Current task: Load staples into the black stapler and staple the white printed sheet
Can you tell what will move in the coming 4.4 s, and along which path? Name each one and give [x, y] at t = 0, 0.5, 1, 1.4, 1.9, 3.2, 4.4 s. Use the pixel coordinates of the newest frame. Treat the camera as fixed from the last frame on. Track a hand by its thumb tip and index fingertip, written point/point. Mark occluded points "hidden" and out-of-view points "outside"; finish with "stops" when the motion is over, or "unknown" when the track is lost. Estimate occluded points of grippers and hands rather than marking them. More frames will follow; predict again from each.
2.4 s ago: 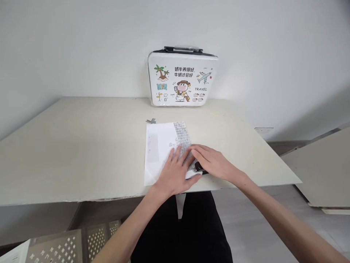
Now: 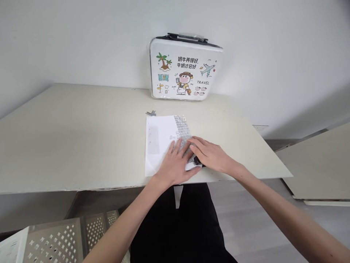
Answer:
black stapler: [199, 161] [200, 161] [197, 160] [222, 155] [203, 158] [238, 147] [193, 130]
white printed sheet: [167, 144] [167, 144] [167, 144] [167, 144] [167, 144] [183, 146] [234, 138]
left hand: [203, 169]/[198, 147] [202, 170]/[197, 147] [202, 169]/[196, 147] [202, 168]/[195, 145] [201, 168]/[194, 143] [173, 170]/[175, 146] [165, 120]/[166, 122]
right hand: [193, 145]/[187, 142] [194, 145]/[187, 143] [193, 146]/[186, 143] [192, 147]/[187, 140] [202, 142]/[195, 146] [234, 152]/[234, 147] [192, 133]/[192, 130]

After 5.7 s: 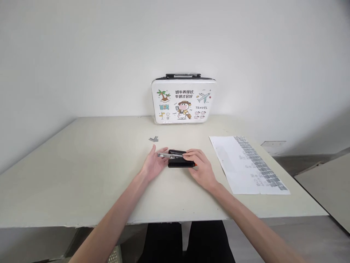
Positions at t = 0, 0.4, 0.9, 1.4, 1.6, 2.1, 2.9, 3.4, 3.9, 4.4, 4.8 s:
black stapler: [180, 159] [177, 158] [186, 155] [163, 144] [152, 143] stops
short staple strip: hidden [163, 158] hidden hidden hidden [158, 156] [231, 161] [274, 164] [279, 167] stops
left hand: [157, 145]/[168, 148] [159, 149]/[168, 150] [171, 159]/[175, 149] [150, 148]/[147, 155] [148, 147]/[146, 154] [151, 145]/[161, 144] [170, 146]/[172, 144] [165, 143]/[169, 142] [159, 146]/[161, 146] [158, 150]/[155, 145] [161, 154]/[159, 148]
right hand: [190, 162]/[182, 161] [189, 162]/[179, 164] [187, 158]/[189, 154] [162, 148]/[166, 144] [153, 147]/[154, 142] [158, 160]/[157, 153] [268, 161]/[269, 162] [278, 163]/[278, 165] [259, 176]/[255, 173] [240, 179]/[234, 168] [240, 177]/[234, 167]

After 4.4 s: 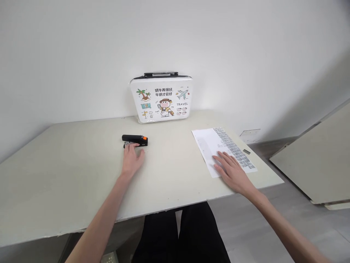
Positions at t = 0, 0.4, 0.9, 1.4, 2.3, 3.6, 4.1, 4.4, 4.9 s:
white printed sheet: [221, 150] [220, 149] [213, 155] [159, 192] [122, 192] stops
left hand: [142, 151]/[139, 146] [145, 154]/[143, 148] [157, 170]/[157, 163] [161, 179]/[162, 164] [114, 164]/[116, 159] [116, 166]/[119, 159] stops
right hand: [216, 166]/[213, 158] [216, 165]/[213, 157] [201, 174]/[199, 160] [191, 186]/[183, 171] [200, 164]/[199, 169] stops

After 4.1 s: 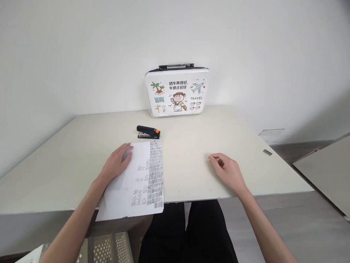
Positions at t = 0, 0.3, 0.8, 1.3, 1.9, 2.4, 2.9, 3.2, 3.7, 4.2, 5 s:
black stapler: [148, 132] [148, 132] [148, 132] [147, 133] [167, 134] [205, 161] stops
silver staple strip: hidden hidden hidden hidden hidden [152, 130] [152, 130] [152, 130] [151, 131] [163, 134] [179, 160]
left hand: [130, 154]/[132, 148] [131, 155]/[133, 149] [130, 156]/[133, 149] [144, 135]/[142, 125] [163, 136]/[162, 130] [203, 164]/[203, 155] [196, 165]/[191, 167] [182, 170]/[179, 166] [151, 133]/[152, 132] [164, 134]/[162, 136] [180, 162]/[182, 162]
right hand: [212, 159]/[210, 161] [212, 159]/[211, 162] [212, 160]/[211, 163] [211, 160]/[210, 163] [212, 157]/[210, 161] [220, 152]/[214, 152] [219, 153]/[211, 154] stops

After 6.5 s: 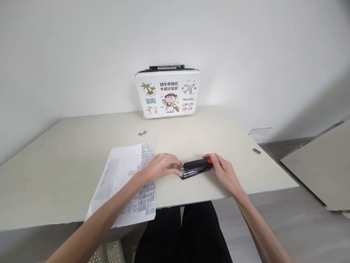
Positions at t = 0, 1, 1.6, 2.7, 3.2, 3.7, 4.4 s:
black stapler: [196, 167] [195, 171] [195, 170] [192, 171] [188, 173] stops
white printed sheet: [126, 183] [125, 185] [151, 174] [160, 161] stops
left hand: [185, 176]/[183, 173] [149, 229]/[149, 182] [180, 192]/[175, 169] [191, 183]/[185, 161] unknown
right hand: [212, 154]/[203, 158] [205, 161]/[199, 167] [203, 162]/[201, 169] [188, 151]/[186, 161] [178, 157]/[177, 163] [178, 159]/[175, 160] [177, 160]/[173, 159]

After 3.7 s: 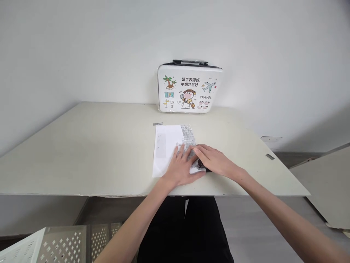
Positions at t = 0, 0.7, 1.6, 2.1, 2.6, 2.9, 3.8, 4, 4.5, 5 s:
right hand: [196, 149]/[190, 152] [195, 150]/[189, 150] [195, 152]/[190, 150] [196, 150]/[190, 150] [198, 148]/[191, 149] [198, 149]/[190, 148] [196, 150]/[190, 149] [197, 150]/[190, 149] [195, 151]/[190, 146] [200, 148]/[197, 155]

